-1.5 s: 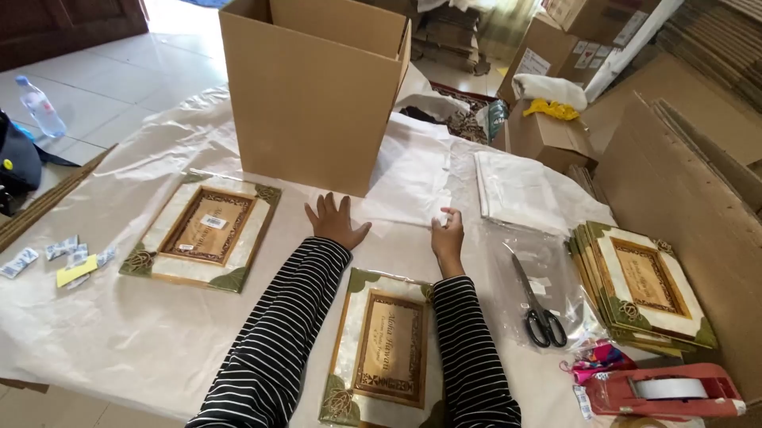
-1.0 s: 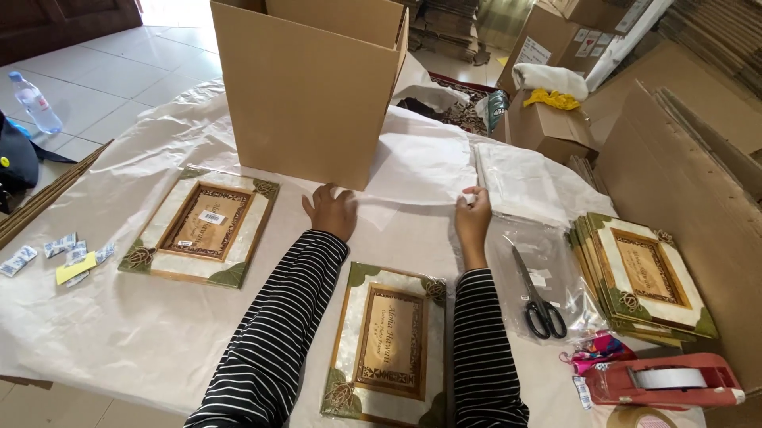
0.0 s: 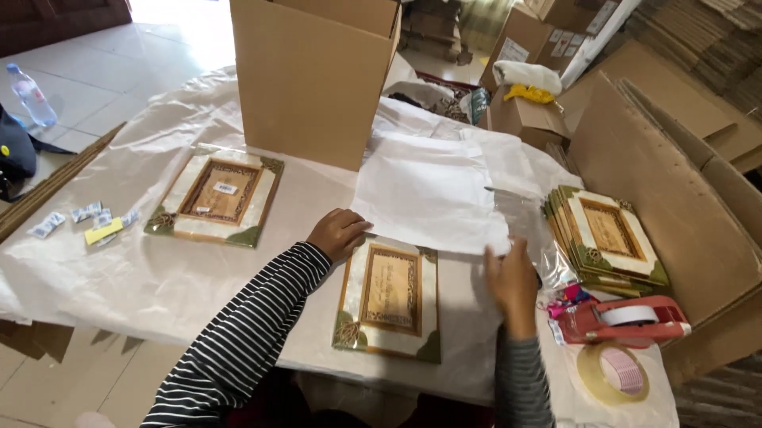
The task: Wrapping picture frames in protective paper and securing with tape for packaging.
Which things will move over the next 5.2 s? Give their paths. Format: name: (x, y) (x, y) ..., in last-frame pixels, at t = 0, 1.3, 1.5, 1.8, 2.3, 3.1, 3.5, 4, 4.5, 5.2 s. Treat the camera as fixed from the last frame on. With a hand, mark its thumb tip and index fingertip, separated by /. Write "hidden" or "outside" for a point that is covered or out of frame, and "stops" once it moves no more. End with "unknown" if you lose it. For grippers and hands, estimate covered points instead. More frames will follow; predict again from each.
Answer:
white wrapping paper sheet: (426, 196) (421, 224) (420, 233) (410, 240) (406, 252) (415, 266) stops
cream picture frame with green corners: (392, 291) (435, 357) (443, 370) (442, 313) (415, 288) (426, 276) (412, 286) (421, 278) stops
left hand: (364, 232)/(369, 225) (361, 268)/(362, 266) (353, 287)/(359, 283) (346, 329)/(347, 330) (323, 353)/(336, 353) (329, 354)/(340, 341) (328, 355)/(344, 340) (321, 361)/(343, 336) (316, 365)/(348, 332) (321, 366)/(350, 324)

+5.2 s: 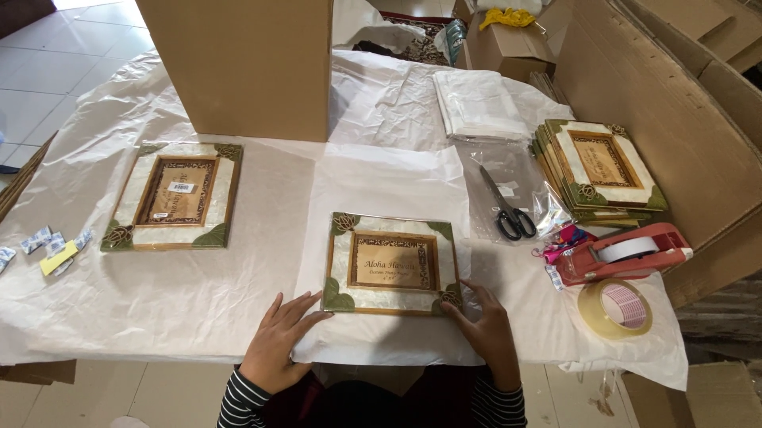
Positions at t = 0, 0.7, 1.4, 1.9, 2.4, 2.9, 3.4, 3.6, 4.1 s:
left hand: (310, 359)/(331, 313) (322, 345)/(335, 327) (366, 323)/(371, 273) (371, 298)/(379, 253) (400, 270)/(405, 224) (486, 206)/(467, 181) (469, 201)/(469, 165) (460, 188)/(459, 176) (451, 194)/(467, 184)
right hand: (444, 305)/(460, 280) (398, 347)/(429, 300) (451, 321)/(481, 302) (454, 322)/(481, 300) (462, 325)/(483, 301) (460, 326)/(473, 308) (463, 335)/(464, 311) (462, 333)/(464, 312) (463, 339)/(457, 324)

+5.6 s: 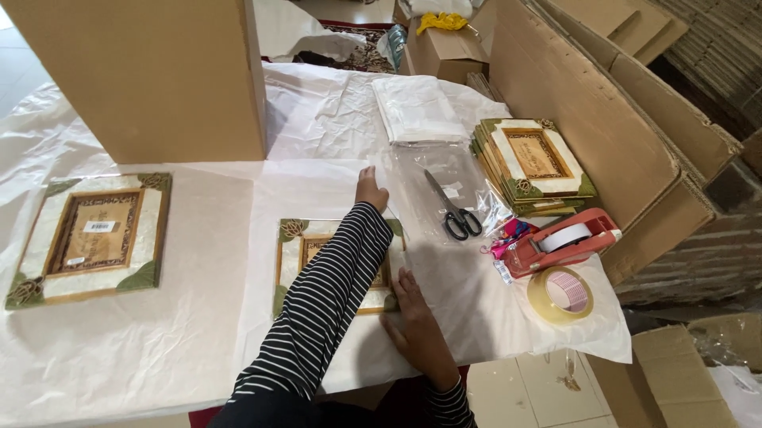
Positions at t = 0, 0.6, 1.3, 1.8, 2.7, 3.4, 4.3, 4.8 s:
left hand: (380, 189)/(372, 166) (387, 178)/(377, 162) (406, 243)/(422, 227) (405, 237)/(409, 243) (406, 248)/(404, 238) (396, 225)/(393, 230) (401, 236)/(398, 218) (409, 292)/(400, 217)
right hand: (379, 316)/(393, 275) (385, 321)/(392, 284) (413, 309)/(428, 286) (413, 325)/(417, 289) (407, 313)/(411, 296) (404, 312)/(406, 310) (402, 338)/(403, 304) (401, 338)/(402, 309)

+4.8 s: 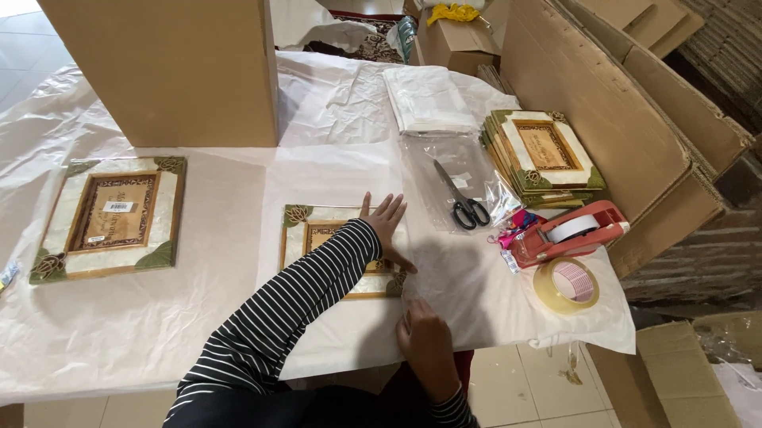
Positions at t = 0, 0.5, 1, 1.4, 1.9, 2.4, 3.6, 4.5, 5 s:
left hand: (413, 274)/(406, 203) (410, 262)/(406, 205) (397, 258)/(409, 202) (397, 255)/(405, 203) (403, 264)/(406, 205) (414, 272)/(407, 201) stops
right hand: (405, 319)/(407, 292) (372, 214)/(393, 199) (357, 177)/(383, 164) (354, 163)/(381, 152) (382, 308)/(401, 255) (389, 351)/(395, 322) (327, 347)/(357, 290) (326, 345)/(372, 275) (334, 336)/(373, 281)

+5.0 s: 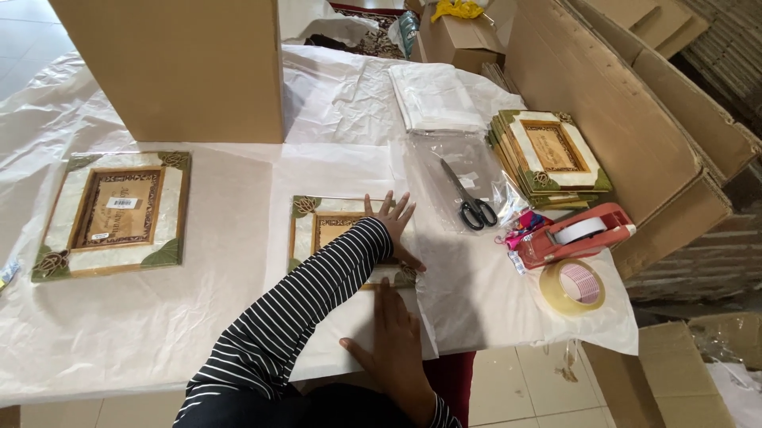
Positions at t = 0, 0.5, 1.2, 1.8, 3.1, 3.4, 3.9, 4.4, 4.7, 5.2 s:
left hand: (420, 274)/(414, 203) (422, 273)/(414, 203) (420, 275)/(413, 203) (421, 275)/(414, 203) (421, 271)/(412, 205) (414, 260)/(413, 207) (339, 215)/(336, 178) (289, 249)/(285, 215) (278, 232)/(276, 210) (286, 236)/(289, 209)
right hand: (340, 339)/(380, 283) (344, 332)/(384, 282) (411, 316)/(440, 297) (421, 331)/(424, 299) (436, 265)/(420, 256) (407, 250)/(407, 227) (397, 262)/(408, 229) stops

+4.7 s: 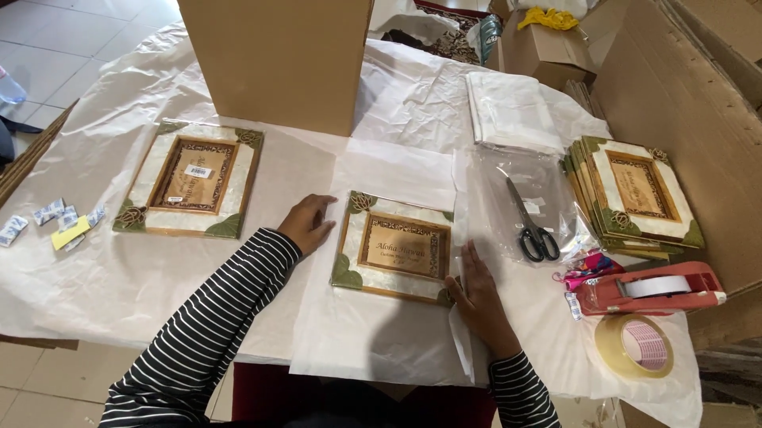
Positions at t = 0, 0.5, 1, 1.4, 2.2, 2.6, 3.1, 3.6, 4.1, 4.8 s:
left hand: (333, 224)/(335, 202) (341, 230)/(349, 204) (338, 226)/(353, 198) (365, 182)/(357, 155) (366, 135)/(356, 129) (404, 155)/(389, 134) (372, 171)/(348, 147) (348, 218)/(345, 203) (351, 223)/(352, 199) (346, 219)/(354, 198)

